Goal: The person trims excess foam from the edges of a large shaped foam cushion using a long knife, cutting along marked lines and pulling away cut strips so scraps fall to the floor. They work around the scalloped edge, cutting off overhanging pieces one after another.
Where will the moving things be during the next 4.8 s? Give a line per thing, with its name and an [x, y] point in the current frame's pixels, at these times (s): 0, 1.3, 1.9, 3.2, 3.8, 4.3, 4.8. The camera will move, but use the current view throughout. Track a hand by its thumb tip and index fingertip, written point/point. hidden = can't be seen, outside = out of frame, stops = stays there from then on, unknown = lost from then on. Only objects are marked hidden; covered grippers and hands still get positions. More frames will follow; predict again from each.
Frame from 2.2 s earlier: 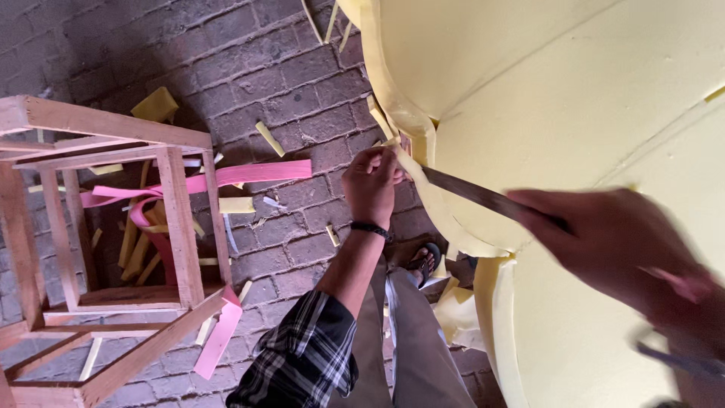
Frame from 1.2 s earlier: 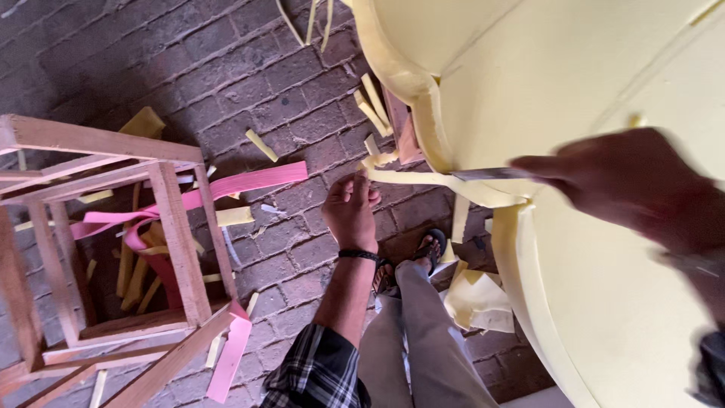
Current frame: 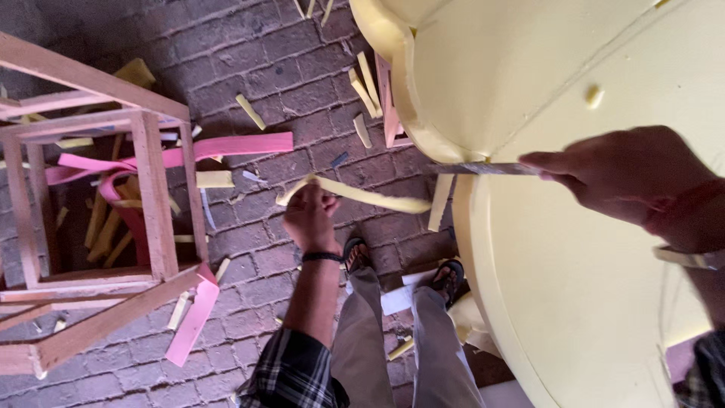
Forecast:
long steel knife: [504, 169] [549, 250] [499, 247] [509, 301] [549, 345] [554, 367] [559, 358]
curled yellow foam strip: [362, 196] [263, 190] stops
long yellow foam strip: [481, 295] [484, 318] [469, 296] [462, 249] [467, 252] [459, 247] [462, 258]
left hand: [315, 182]/[320, 187] [460, 193]/[458, 197] [433, 196]/[434, 196] [475, 288]/[472, 284] [497, 326]/[487, 304] [494, 319]/[486, 310] [501, 334]/[496, 333]
right hand: [577, 181]/[553, 167] [574, 269]/[571, 252] [540, 293]/[533, 268] [549, 345]/[543, 320] [596, 401]/[589, 370] outside/[588, 378] [612, 395]/[594, 365]

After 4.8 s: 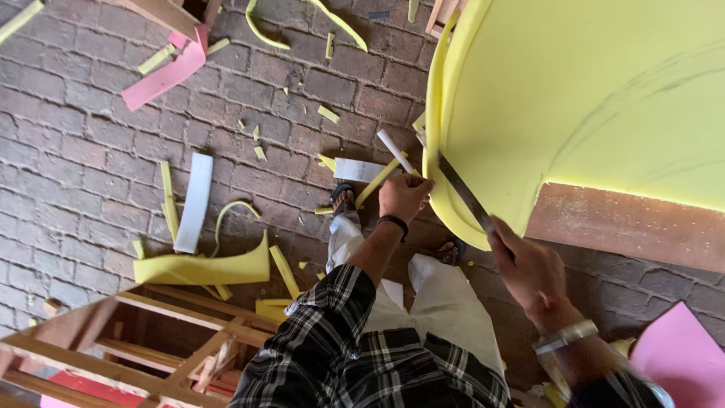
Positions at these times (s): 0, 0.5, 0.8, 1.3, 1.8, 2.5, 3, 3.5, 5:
long steel knife: [467, 196] [468, 208] [477, 212] [489, 221] [489, 212] [469, 213] [522, 208] [641, 40] [678, 66]
long yellow foam strip: [432, 147] [429, 157] [422, 160] [406, 173] [388, 195] [385, 238] [357, 257] [278, 214] [288, 182]
left hand: [431, 181]/[427, 185] [428, 172]/[423, 174] [418, 166]/[417, 169] [400, 179]/[402, 184] [376, 208]/[379, 209] [379, 270]/[385, 270] [351, 297]/[356, 294] [270, 243]/[266, 242] [607, 189]/[586, 167]
right hand: [487, 233]/[488, 214] [495, 236]/[492, 214] [504, 232]/[495, 209] [533, 244]/[517, 217] [538, 214]/[516, 200] [514, 196]/[491, 192] [592, 180]/[567, 168] [629, 100]/[617, 111] outside

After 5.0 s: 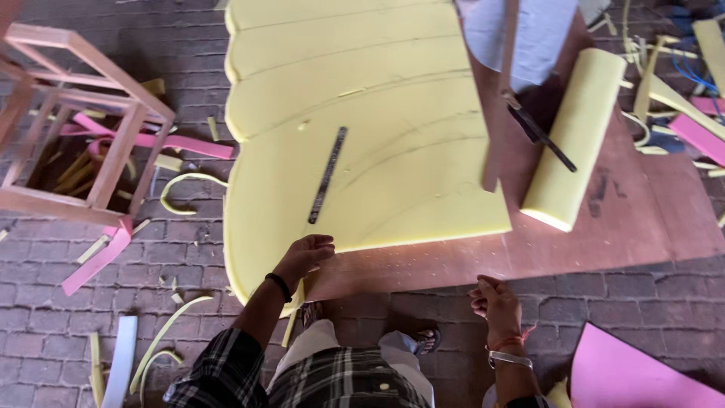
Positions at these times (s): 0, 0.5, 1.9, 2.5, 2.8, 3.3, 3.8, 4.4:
long steel knife: [327, 176] [327, 176] [302, 146] [314, 99] [315, 107] [318, 93] [409, 100] [451, 104]
left hand: [331, 251]/[331, 240] [299, 221]/[304, 218] [188, 137]/[200, 137] [218, 85]/[228, 84] [265, 54]/[277, 45] [336, 82]/[351, 78] [358, 88]/[383, 73] [357, 85]/[382, 70]
right hand: [481, 282]/[477, 279] [371, 261]/[373, 258] [266, 173]/[271, 170] [272, 117]/[277, 117] [270, 116]/[284, 121] [276, 100]/[296, 107] [371, 99]/[392, 103] [419, 102]/[440, 102]

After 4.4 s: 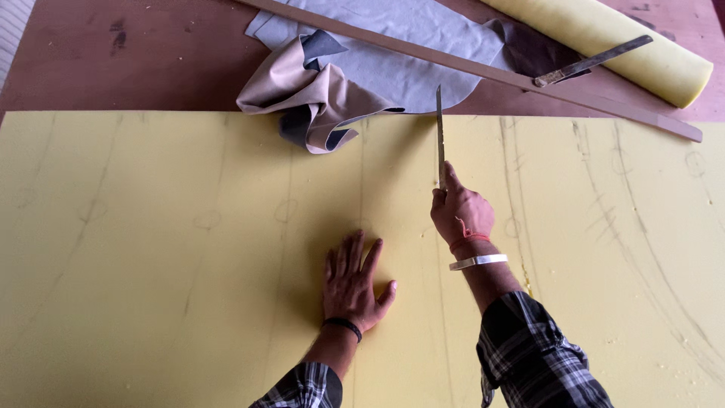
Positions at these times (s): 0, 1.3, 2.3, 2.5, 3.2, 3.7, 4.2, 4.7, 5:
long steel knife: [441, 150] [440, 222] [444, 318] [444, 337] outside outside outside outside outside
left hand: [392, 284]/[375, 238] [394, 271]/[380, 226] [394, 293]/[378, 251] [401, 327]/[383, 284] outside/[397, 376] [412, 406]/[393, 362] [403, 398]/[386, 357] outside outside
right hand: [439, 192]/[446, 163] [446, 274]/[451, 242] [457, 377]/[462, 343] [458, 396]/[462, 361] outside outside outside outside outside

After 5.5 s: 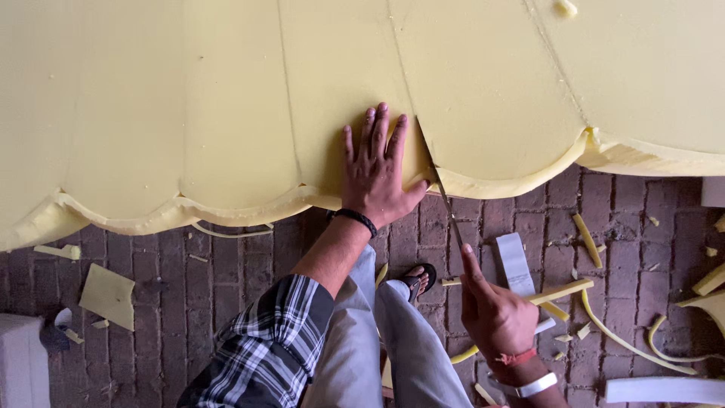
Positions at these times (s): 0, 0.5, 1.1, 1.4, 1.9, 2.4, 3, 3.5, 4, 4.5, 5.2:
long steel knife: [444, 198] [448, 227] [467, 183] outside outside outside outside outside outside outside outside
left hand: [420, 181]/[400, 112] [422, 183]/[399, 115] [365, 74]/[341, 19] outside outside outside outside outside [394, 28]/outside [396, 35]/outside [397, 36]/outside
right hand: [463, 277]/[465, 244] [464, 305]/[468, 273] [471, 234]/[485, 198] [408, 34]/outside outside outside outside outside [417, 24]/outside [420, 1]/outside [420, 49]/[416, 0]

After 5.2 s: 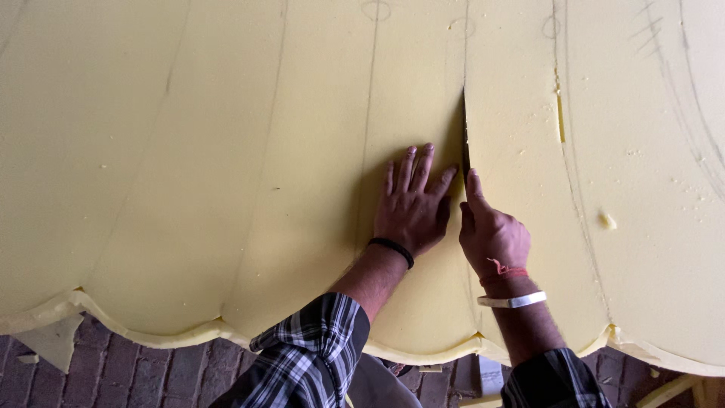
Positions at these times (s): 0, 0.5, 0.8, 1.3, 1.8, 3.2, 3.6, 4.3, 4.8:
long steel knife: [466, 156] [466, 215] [466, 203] [468, 212] [474, 280] [471, 400] [585, 203] [573, 120] [579, 119]
left hand: [447, 199]/[450, 164] [447, 198]/[452, 158] [451, 256]/[442, 204] [449, 249]/[441, 198] [450, 245]/[442, 197] [433, 253]/[427, 206] [442, 329]/[466, 309] [443, 234]/[421, 228] [439, 122]/[430, 114]
right hand: [463, 209]/[469, 172] [467, 260]/[469, 225] [468, 248]/[471, 213] [470, 257]/[472, 223] [476, 321]/[478, 290] outside/[509, 395] [549, 287]/[565, 270] [543, 176]/[553, 178] [542, 191]/[551, 191]

